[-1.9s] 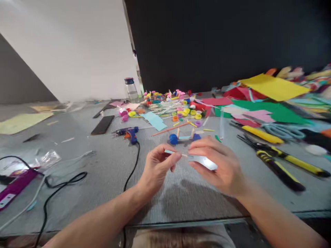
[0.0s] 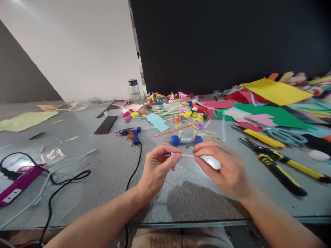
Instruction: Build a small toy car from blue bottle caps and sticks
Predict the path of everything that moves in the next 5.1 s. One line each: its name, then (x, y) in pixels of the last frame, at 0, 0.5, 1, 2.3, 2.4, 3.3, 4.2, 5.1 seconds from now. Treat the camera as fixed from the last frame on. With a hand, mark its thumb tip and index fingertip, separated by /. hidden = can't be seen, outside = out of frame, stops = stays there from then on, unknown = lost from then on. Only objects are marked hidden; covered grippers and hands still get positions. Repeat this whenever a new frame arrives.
wooden stick with light blue tips: (185, 156) (188, 158) (188, 157) (185, 156) (185, 156) (182, 155) (186, 160) (192, 176)
left hand: (182, 154)/(181, 154) (191, 164)/(187, 151) (184, 157)/(184, 159) (183, 156)/(187, 156) (183, 157)/(187, 156) (179, 148)/(181, 152) (184, 154)/(185, 160) (196, 170)/(199, 175)
right hand: (197, 158)/(197, 159) (196, 159)/(195, 162) (195, 158)/(195, 161) (191, 159)/(190, 166) (191, 159)/(191, 166) (191, 163)/(192, 168) (192, 158)/(192, 166) (196, 162)/(198, 166)

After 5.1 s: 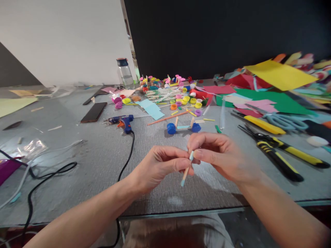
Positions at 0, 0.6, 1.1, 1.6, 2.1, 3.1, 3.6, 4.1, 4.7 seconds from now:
wooden stick with light blue tips: (187, 169) (186, 170) (184, 167) (194, 163) (194, 163) (182, 153) (173, 154) (178, 161) (178, 164)
scissors with light blue handles: (277, 122) (277, 122) (277, 122) (277, 122) (277, 122) (277, 122) (277, 121) (259, 135) (219, 166)
left hand: (193, 162)/(196, 168) (192, 158)/(194, 169) (191, 159)/(196, 163) (195, 168)/(197, 172) (195, 169)/(199, 169) (183, 153)/(183, 161) (180, 148)/(179, 154) (184, 156)/(184, 162) (188, 162)/(186, 163)
right hand: (192, 153)/(195, 158) (191, 154)/(196, 158) (191, 153)/(196, 157) (197, 164)/(196, 165) (198, 162)/(198, 166) (282, 113)/(283, 121) (279, 116)/(287, 123) unknown

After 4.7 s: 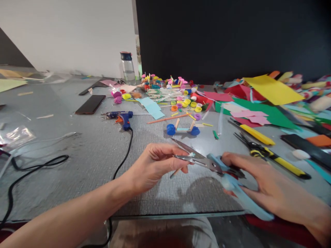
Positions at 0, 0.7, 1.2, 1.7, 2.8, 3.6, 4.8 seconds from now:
wooden stick with light blue tips: (181, 166) (180, 164) (177, 154) (178, 154) (182, 154) (183, 151) (184, 141)
scissors with light blue handles: (220, 171) (224, 162) (248, 120) (236, 120) (239, 120) stops
left hand: (192, 164)/(190, 166) (190, 159)/(189, 167) (182, 145)/(184, 153) (182, 147)/(180, 149) (186, 156)/(187, 153) (183, 149)/(187, 144) (172, 134)/(170, 134)
right hand: (225, 188)/(219, 163) (230, 174)/(227, 170) (244, 124)/(249, 130) (241, 121)/(244, 124) (181, 161)/(186, 170) (182, 160)/(187, 171) (200, 148)/(198, 150)

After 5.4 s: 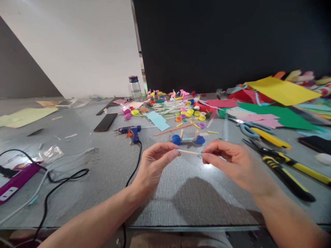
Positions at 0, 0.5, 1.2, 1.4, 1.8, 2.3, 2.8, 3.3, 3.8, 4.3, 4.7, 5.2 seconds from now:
wooden stick with light blue tips: (188, 152) (190, 154) (190, 155) (193, 157) (195, 162) (189, 152) (181, 152) (176, 149) (173, 153) stops
left hand: (178, 152)/(177, 149) (178, 149)/(176, 149) (175, 147)/(177, 149) (177, 152)/(178, 154) (179, 159)/(178, 161) (173, 146)/(173, 149) (179, 148)/(181, 151) (180, 153)/(181, 153) (177, 149)/(173, 154) (178, 148)/(175, 153) stops
right hand: (202, 155)/(204, 160) (206, 157)/(207, 160) (206, 157)/(206, 162) (209, 159)/(210, 164) (211, 161)/(212, 166) (213, 148)/(206, 157) (187, 154)/(188, 160) (178, 151)/(184, 159) (174, 153)/(177, 159) (186, 148)/(188, 155) (219, 138)/(219, 145) (198, 152)/(200, 159)

